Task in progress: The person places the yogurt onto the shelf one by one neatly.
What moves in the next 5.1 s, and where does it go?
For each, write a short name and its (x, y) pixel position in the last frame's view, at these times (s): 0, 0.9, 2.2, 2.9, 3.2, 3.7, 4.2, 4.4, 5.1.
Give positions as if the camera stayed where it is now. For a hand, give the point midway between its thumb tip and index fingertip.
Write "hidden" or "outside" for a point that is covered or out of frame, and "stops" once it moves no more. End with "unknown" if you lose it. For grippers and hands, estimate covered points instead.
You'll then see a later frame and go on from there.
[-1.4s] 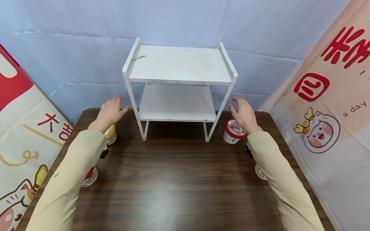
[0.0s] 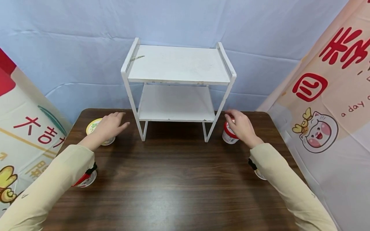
left hand: (131, 118) (131, 127) (117, 128) (108, 129) (102, 131) (96, 133) (90, 137) (87, 139) (83, 147)

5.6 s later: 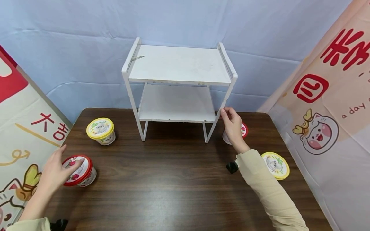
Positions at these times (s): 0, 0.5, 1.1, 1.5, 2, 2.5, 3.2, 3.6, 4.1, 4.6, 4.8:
yogurt cup with red lid: (80, 173) (80, 173) (80, 173) (78, 172) (78, 172) (80, 168) (88, 163) (95, 159) (106, 155) (114, 151) (117, 150)
left hand: (79, 152) (76, 158) (74, 165) (74, 168) (76, 169) (80, 166) (87, 160) (95, 156) (107, 152) (115, 148) (118, 147)

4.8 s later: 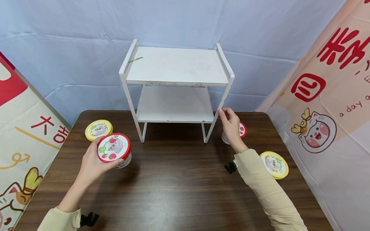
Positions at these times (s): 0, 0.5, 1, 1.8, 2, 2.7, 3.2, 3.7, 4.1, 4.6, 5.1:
yogurt cup with red lid: (115, 151) (121, 147) (123, 142) (123, 131) (124, 129) (128, 121) (130, 111) (130, 100) (131, 92) (134, 81) (135, 67)
left hand: (117, 148) (122, 145) (125, 139) (125, 127) (125, 126) (129, 116) (132, 105) (132, 94) (133, 86) (136, 72) (135, 57)

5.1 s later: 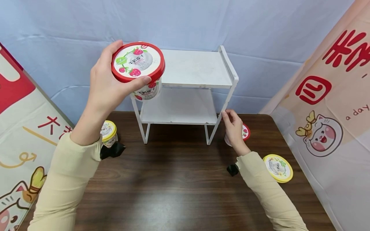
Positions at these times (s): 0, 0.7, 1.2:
yogurt cup with red lid: (140, 69) (144, 57) (148, 52)
left hand: (140, 59) (143, 45) (148, 39)

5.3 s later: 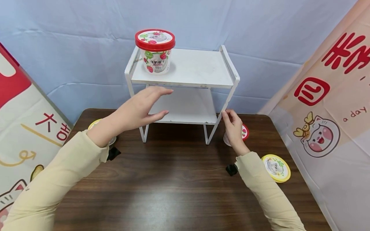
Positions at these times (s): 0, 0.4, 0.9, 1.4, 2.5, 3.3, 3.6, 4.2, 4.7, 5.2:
left hand: (174, 103) (175, 118) (171, 134) (164, 146) (150, 156) (139, 155) (134, 154) (125, 150) (117, 148) (109, 147)

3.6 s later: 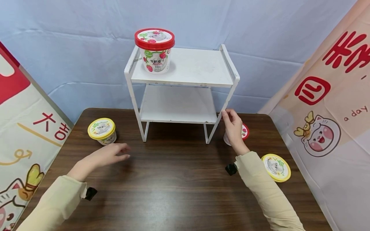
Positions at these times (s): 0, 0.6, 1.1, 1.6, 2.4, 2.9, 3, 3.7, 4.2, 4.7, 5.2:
left hand: (134, 153) (125, 149) (117, 148) (109, 147) (97, 140) (97, 135) (97, 135) (102, 133) (109, 131) (104, 131) (103, 132)

